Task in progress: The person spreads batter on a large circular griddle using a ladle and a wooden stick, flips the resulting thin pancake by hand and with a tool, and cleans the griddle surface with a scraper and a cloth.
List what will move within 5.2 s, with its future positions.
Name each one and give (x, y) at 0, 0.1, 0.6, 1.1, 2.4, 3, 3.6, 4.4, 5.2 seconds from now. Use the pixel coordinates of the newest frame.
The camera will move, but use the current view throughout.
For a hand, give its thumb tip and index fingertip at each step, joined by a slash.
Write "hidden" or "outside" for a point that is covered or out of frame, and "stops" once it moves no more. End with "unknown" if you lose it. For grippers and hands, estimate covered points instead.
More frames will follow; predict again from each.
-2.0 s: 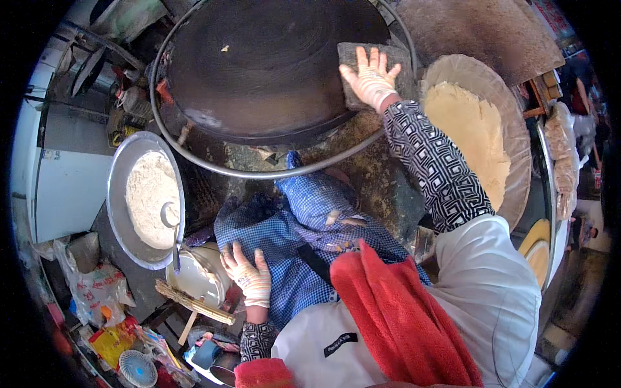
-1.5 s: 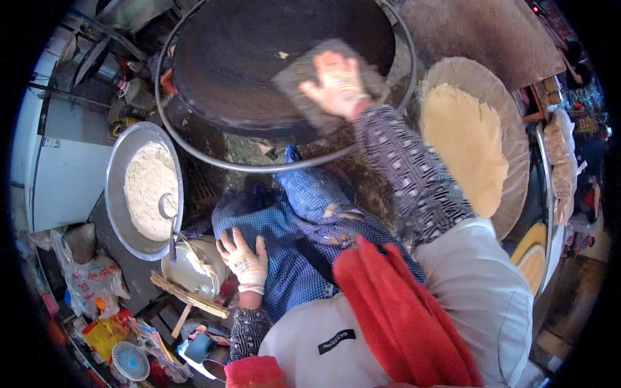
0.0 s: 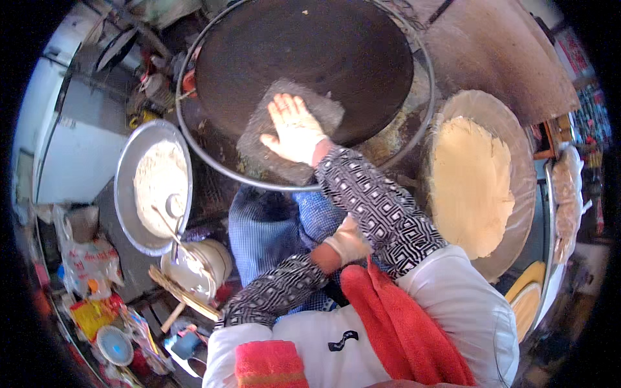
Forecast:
grey square wiping cloth: (289, 131) (323, 127) (344, 56) (270, 74) (280, 128) (429, 246) (407, 284) hidden hidden
long orange-brown wooden spreading stick: (173, 233) (173, 233) (173, 233) (173, 233) (173, 233) (173, 233) (173, 233) (173, 233) (197, 289)
left hand: (376, 236)/(376, 220) (348, 247)/(346, 225) (270, 255)/(253, 237) (276, 248)/(262, 231) (251, 167)/(236, 153) (408, 275)/(407, 247) (336, 295)/(334, 284) (250, 295)/(240, 288) (235, 292)/(227, 284)
right hand: (277, 132)/(288, 99) (307, 127)/(315, 96) (325, 45)/(345, 44) (260, 70)/(276, 57) (255, 133)/(273, 105) (397, 294)/(421, 269) (416, 280)/(417, 278) (226, 206)/(227, 200) (217, 284)/(229, 288)

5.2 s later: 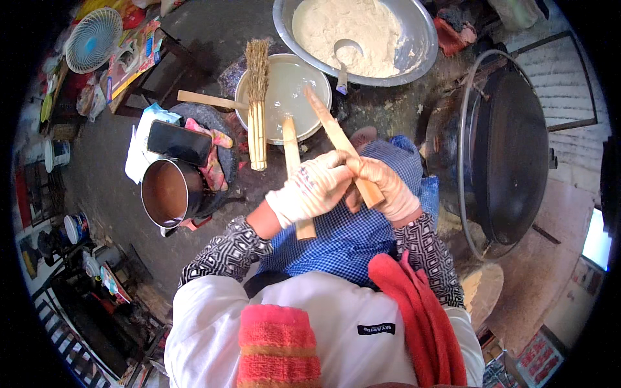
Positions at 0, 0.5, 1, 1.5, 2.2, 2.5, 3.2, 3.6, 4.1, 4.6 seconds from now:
long orange-brown wooden spreading stick: (338, 138) (333, 117) (327, 133) (343, 161) (379, 144) (446, 165) (444, 168) (460, 178) (519, 242) (513, 215)
straw bundle brush: (257, 105) (281, 124) (285, 145) (266, 137) (271, 92) (275, 96) (346, 131) stops
metal ladle with blue handle: (343, 64) (343, 64) (343, 64) (343, 64) (343, 64) (343, 64) (375, 11) (373, 62) (393, 88) (355, 58)
left hand: (347, 186)/(359, 173) (292, 138)/(269, 106) (298, 161)/(285, 125) (283, 139)/(262, 111) (272, 105)/(249, 75) (299, 75)/(294, 79) (361, 24)/(351, 17) (332, 88)/(339, 71) (363, 97)/(363, 103) (327, 64)/(324, 70)
right hand: (357, 162)/(341, 173) (356, 125)/(362, 127) (359, 155)/(371, 152) (404, 221)/(419, 213) (402, 229)/(395, 236) (403, 250)/(399, 250) (400, 250)/(392, 251) (406, 257)/(394, 256) (427, 272)/(426, 268) (452, 242)/(450, 241)

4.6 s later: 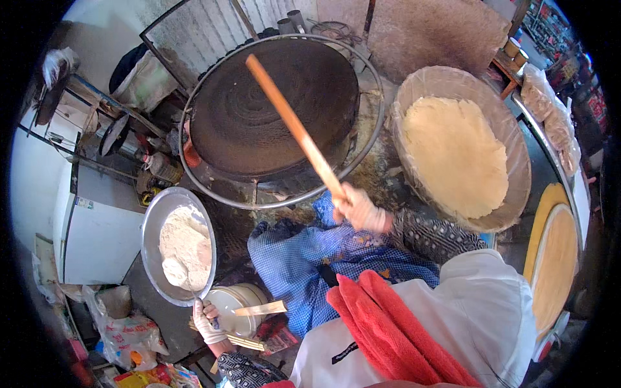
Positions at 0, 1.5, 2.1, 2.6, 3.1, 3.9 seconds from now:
long orange-brown wooden spreading stick: (296, 128) (364, 59) (357, 113) (379, 108) (310, 130) (312, 124)
metal ladle with blue handle: (188, 287) (291, 104) (305, 113) (296, 121) (190, 251) (208, 269)
left hand: (195, 300)/(199, 302) (289, 151)/(285, 139) (276, 170)/(286, 144) (300, 190)/(293, 166) (213, 271)/(197, 262) (243, 233)/(229, 218)
right hand: (335, 200)/(338, 198) (368, 105)/(369, 105) (347, 156)/(345, 157) (377, 145)/(376, 154) (350, 162)/(357, 160) (352, 155)/(362, 153)

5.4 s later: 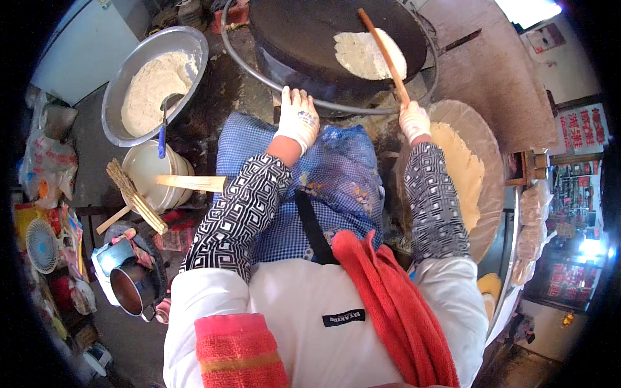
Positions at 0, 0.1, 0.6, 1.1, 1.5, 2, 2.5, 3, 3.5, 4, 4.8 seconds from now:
long orange-brown wooden spreading stick: (385, 56) (376, 53) (381, 59) (350, 55) (374, 53) (352, 47) (380, 55) (368, 51) (373, 52) (386, 54) (390, 58)
left hand: (315, 119)/(307, 93) (307, 119)/(297, 94) (287, 106)/(274, 88) (292, 105)/(277, 78) (300, 117)/(290, 90) (275, 103)/(262, 81) (319, 128)/(310, 100) (293, 106)/(287, 91) (281, 97)/(273, 84) (316, 120)/(307, 95) (288, 106)/(276, 84)
right hand: (402, 104)/(410, 109) (392, 99)/(400, 105) (396, 97)/(404, 102) (384, 106)/(392, 108) (397, 102)/(403, 106) (386, 96)/(391, 102) (399, 103)/(404, 108) (392, 102)/(396, 107) (400, 102)/(407, 104) (404, 101)/(410, 108) (406, 105)/(411, 109)

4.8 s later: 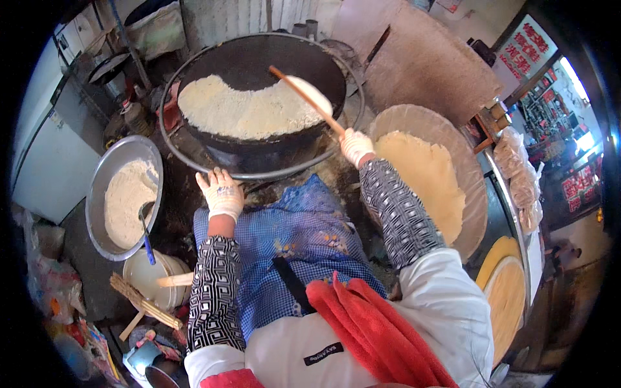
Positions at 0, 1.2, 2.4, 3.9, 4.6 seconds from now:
large round black griddle with ring rail: (262, 87) (251, 109) (278, 96) (251, 105) (256, 113)
long orange-brown wooden spreading stick: (309, 101) (310, 108) (298, 117) (289, 107) (298, 108)
left hand: (238, 185)/(221, 170) (239, 188)/(224, 170) (270, 202)/(257, 178) (265, 196)/(249, 175) (235, 186)/(222, 174)
right hand: (340, 137)/(348, 138) (338, 137)/(346, 138) (332, 150)/(338, 153) (333, 141)/(341, 140) (338, 139)/(347, 137)

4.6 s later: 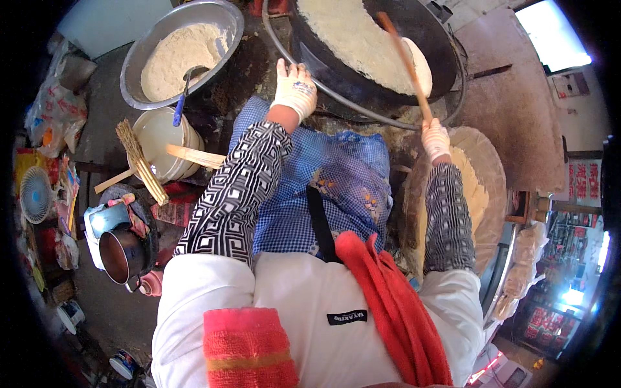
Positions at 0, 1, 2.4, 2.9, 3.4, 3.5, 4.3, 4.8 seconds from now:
large round black griddle with ring rail: (376, 41) (376, 49) (399, 51) (411, 54) (391, 53) (392, 55) (391, 74) (392, 59)
long orange-brown wooden spreading stick: (408, 66) (424, 87) (431, 79) (433, 84) (424, 89) (412, 86) (430, 97) (432, 97)
left hand: (309, 91)/(303, 72) (324, 104)/(318, 81) (294, 78)/(290, 56) (331, 134)/(335, 102) (305, 109)/(312, 86) (303, 105)/(308, 82) (333, 127)/(333, 103) (320, 113)/(314, 89)
right hand: (426, 118)/(433, 123) (424, 115)/(429, 122) (425, 128)/(424, 129) (430, 131)/(431, 138) (427, 136)/(432, 139) (426, 138)/(430, 142) (432, 135)/(438, 141) (433, 137)/(436, 142)

